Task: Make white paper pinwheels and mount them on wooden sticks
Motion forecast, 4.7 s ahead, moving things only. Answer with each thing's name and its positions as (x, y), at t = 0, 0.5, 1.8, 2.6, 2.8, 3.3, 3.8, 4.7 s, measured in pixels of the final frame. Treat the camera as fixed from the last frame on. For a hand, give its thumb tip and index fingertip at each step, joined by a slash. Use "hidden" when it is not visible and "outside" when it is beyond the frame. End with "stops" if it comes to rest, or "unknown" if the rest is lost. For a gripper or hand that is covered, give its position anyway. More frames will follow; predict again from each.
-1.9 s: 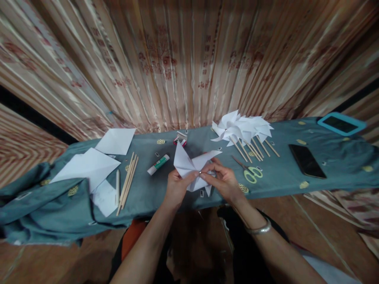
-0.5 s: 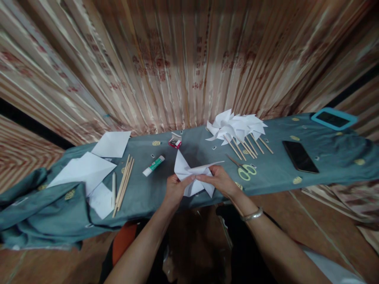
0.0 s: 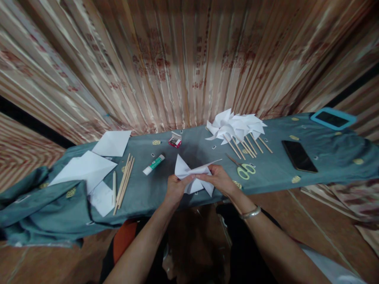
left hand: (197, 175)/(194, 174) (199, 178)/(195, 176) (198, 178)/(194, 177) (198, 177)/(194, 176) (199, 176)/(194, 174) (199, 179)/(195, 176) (195, 177)/(193, 177) (186, 175)/(187, 174)

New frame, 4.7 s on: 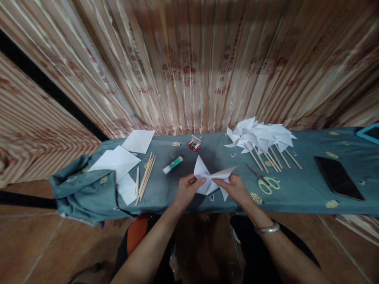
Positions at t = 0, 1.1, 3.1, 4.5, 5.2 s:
white paper pinwheel: (210, 178) (213, 172) (242, 179) (246, 181) (236, 171)
wooden stick: hidden (147, 172) (232, 173) (235, 176) hidden
left hand: (205, 179)/(205, 177) (150, 174)/(150, 174) (228, 181)/(223, 189) (227, 183)/(218, 197) (218, 184)/(217, 185)
right hand: (212, 180)/(212, 179) (216, 174)/(217, 173) (249, 183)/(246, 173) (260, 181)/(254, 174) (242, 169)/(238, 168)

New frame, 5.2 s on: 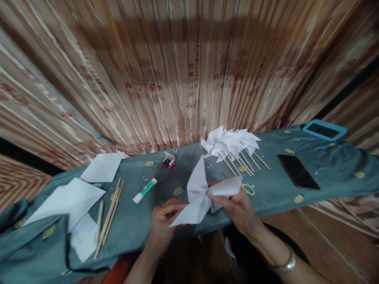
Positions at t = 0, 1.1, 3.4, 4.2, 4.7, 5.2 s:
white paper pinwheel: (205, 194) (181, 222) (181, 223) (180, 225) (177, 218) (213, 187)
wooden stick: hidden hidden outside outside (177, 269) (190, 204)
left hand: (190, 211)/(190, 212) (177, 251)/(181, 245) (182, 259)/(187, 262) (181, 260)/(186, 274) (176, 258)/(182, 279) (183, 218)/(191, 206)
right hand: (209, 193)/(208, 189) (184, 222)/(181, 217) (183, 223)/(182, 219) (180, 224)/(182, 219) (174, 220)/(178, 213) unknown

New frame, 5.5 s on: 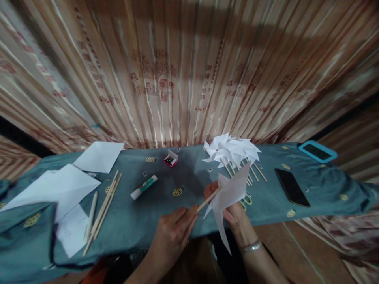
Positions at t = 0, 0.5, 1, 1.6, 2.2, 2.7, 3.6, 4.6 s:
white paper pinwheel: (226, 194) (202, 183) (200, 175) (188, 164) (185, 162) (193, 166) (199, 171) (191, 164)
wooden stick: (201, 207) (192, 203) (184, 200) (178, 195) (176, 195) (181, 198) (184, 202) (182, 196)
left hand: (195, 218)/(200, 207) (191, 206)/(195, 214) (187, 203)/(187, 198) (182, 197)/(181, 191) (181, 197)/(179, 190) (184, 201)/(181, 194) (189, 205)/(185, 197) (185, 200)/(181, 192)
right hand: (214, 191)/(215, 192) (202, 181)/(203, 179) (203, 175)/(202, 171) (202, 177)/(201, 180) (197, 185)/(196, 193) (215, 175)/(208, 174) (215, 175)/(209, 176) (190, 195)/(188, 196)

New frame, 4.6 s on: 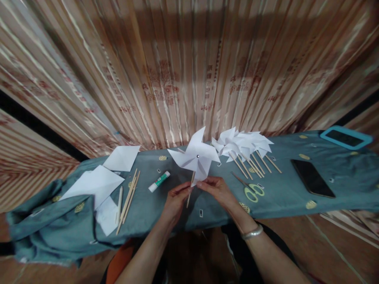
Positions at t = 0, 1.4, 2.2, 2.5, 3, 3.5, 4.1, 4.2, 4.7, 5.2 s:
wooden stick: (191, 185) (192, 187) (195, 187) (195, 190) (196, 190) (194, 187) (196, 186) (196, 187) (197, 192) (194, 192)
left hand: (194, 188)/(191, 183) (196, 191)/(194, 186) (199, 192)/(196, 187) (199, 192)/(198, 188) (199, 193)/(198, 188) (197, 192)/(194, 187) (199, 192)/(196, 187) (199, 192)/(196, 187) (201, 192)/(200, 187) (198, 192)/(196, 188)
right hand: (198, 183)/(197, 186) (232, 166)/(230, 167) (217, 173)/(217, 175) (210, 179)/(210, 181) (198, 188)/(199, 190) (226, 168)/(224, 169) (213, 177)/(218, 184) (211, 178)/(215, 184) (201, 182)/(202, 186) (230, 165)/(230, 166)

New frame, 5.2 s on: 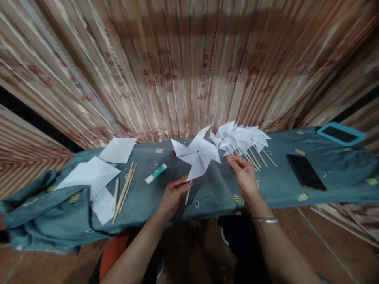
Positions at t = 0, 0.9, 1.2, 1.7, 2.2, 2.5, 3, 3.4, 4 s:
right hand: (227, 158)/(226, 158) (212, 168)/(214, 172) (205, 172)/(207, 175) (197, 175)/(198, 179) (218, 164)/(220, 172) (225, 161)/(226, 159) (221, 164)/(221, 166) (214, 169)/(215, 172) (201, 175)/(203, 180)

